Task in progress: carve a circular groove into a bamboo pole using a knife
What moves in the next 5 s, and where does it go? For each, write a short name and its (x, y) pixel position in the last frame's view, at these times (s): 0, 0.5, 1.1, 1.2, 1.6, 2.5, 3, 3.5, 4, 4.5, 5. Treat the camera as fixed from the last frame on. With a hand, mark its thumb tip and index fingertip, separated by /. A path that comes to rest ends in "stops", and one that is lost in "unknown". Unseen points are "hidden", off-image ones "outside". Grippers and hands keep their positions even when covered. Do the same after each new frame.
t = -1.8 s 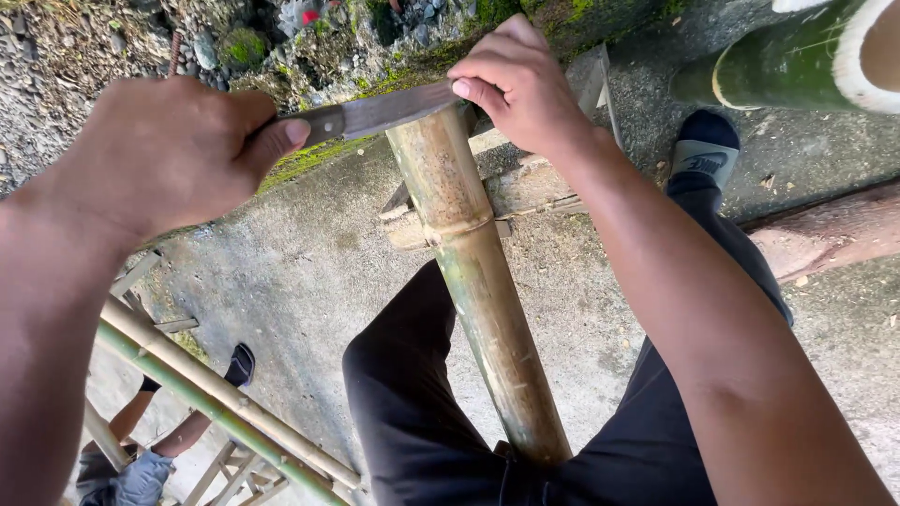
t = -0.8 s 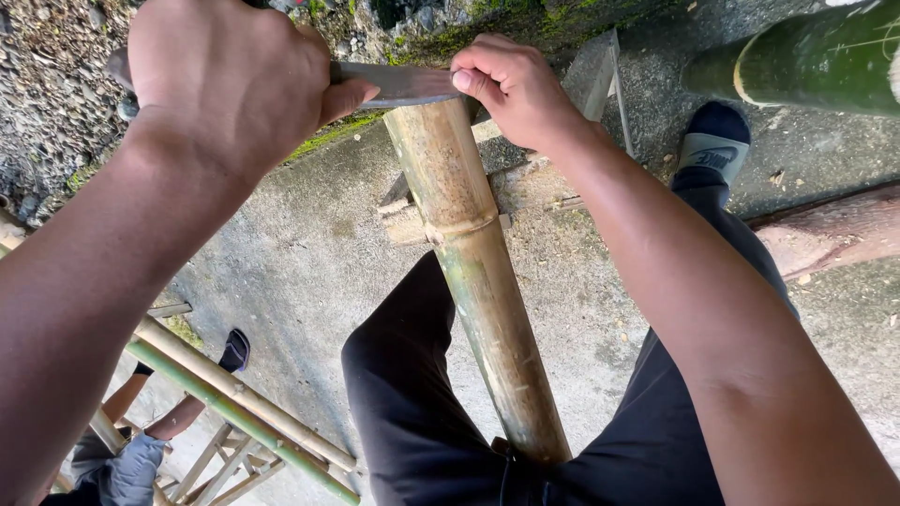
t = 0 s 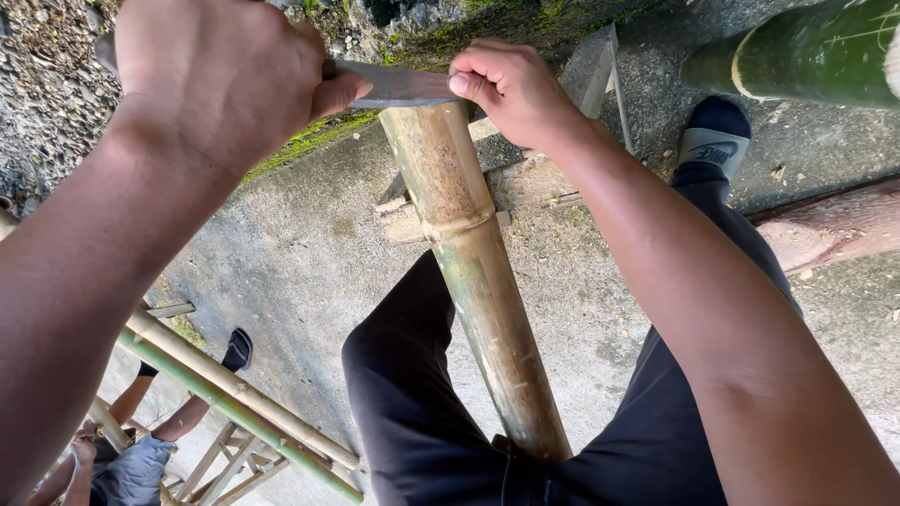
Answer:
steel knife with dark handle: (323, 79) (330, 113) (327, 113) (327, 118) (334, 132) (326, 126) (334, 145) (336, 161) (334, 166) (338, 168) (350, 192)
left hand: (338, 89)/(231, 98) (345, 130)/(256, 135) (347, 130)/(257, 139) (350, 132)/(260, 134) (353, 148)/(271, 151) (347, 143)/(263, 146) (354, 158)/(268, 168) (361, 176)/(279, 191) (361, 180)/(281, 193) (366, 183)/(286, 194) (375, 208)/(299, 225)
right hand: (449, 85)/(455, 83) (454, 112)/(456, 107) (452, 110)/(455, 105) (453, 113)/(456, 108) (454, 125)/(460, 121) (451, 120)/(459, 122) (455, 134)/(460, 130) (458, 150)/(463, 147) (463, 151)/(467, 153) (462, 150)/(467, 146) (467, 172)/(472, 168)

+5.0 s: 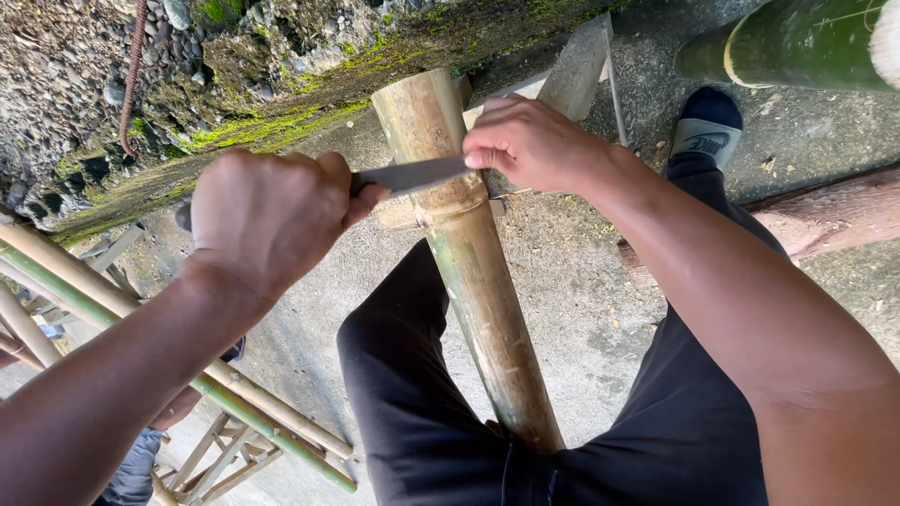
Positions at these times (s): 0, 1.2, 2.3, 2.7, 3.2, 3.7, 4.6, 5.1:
steel knife with dark handle: (349, 186) (361, 216) (368, 173) (369, 183) (373, 190) (375, 204) (365, 195) (364, 208)
left hand: (374, 202)/(297, 218) (383, 222)/(309, 248) (395, 174)/(323, 199) (395, 186)/(321, 212) (401, 191)/(329, 222) (408, 211)/(339, 234) (391, 208)/(319, 235) (389, 222)/(317, 248)
right hand: (467, 166)/(472, 162) (482, 182)/(486, 186) (475, 154)/(473, 140) (478, 158)/(472, 144) (482, 164)/(474, 150) (482, 186)/(478, 172) (483, 180)/(482, 177) (487, 184)/(485, 178)

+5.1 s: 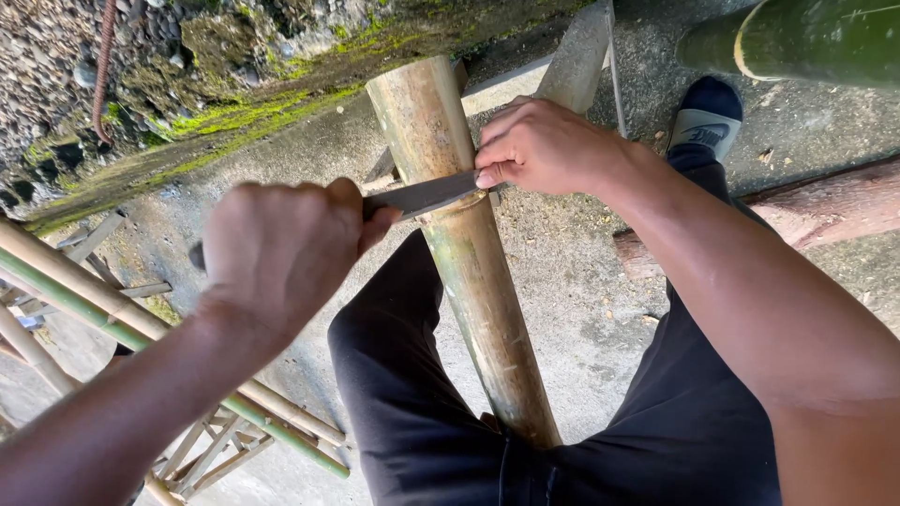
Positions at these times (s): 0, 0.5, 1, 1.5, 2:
steel knife with dark handle: (359, 211) (370, 218) (379, 242) (438, 328) (481, 354)
left hand: (385, 226)/(309, 253) (397, 226)/(331, 245) (405, 255)/(344, 278) (436, 340)/(428, 361) (482, 362)/(452, 371)
right hand: (484, 185)/(483, 179) (494, 193)/(493, 186) (510, 210)/(508, 200) (474, 461)/(525, 468) outside

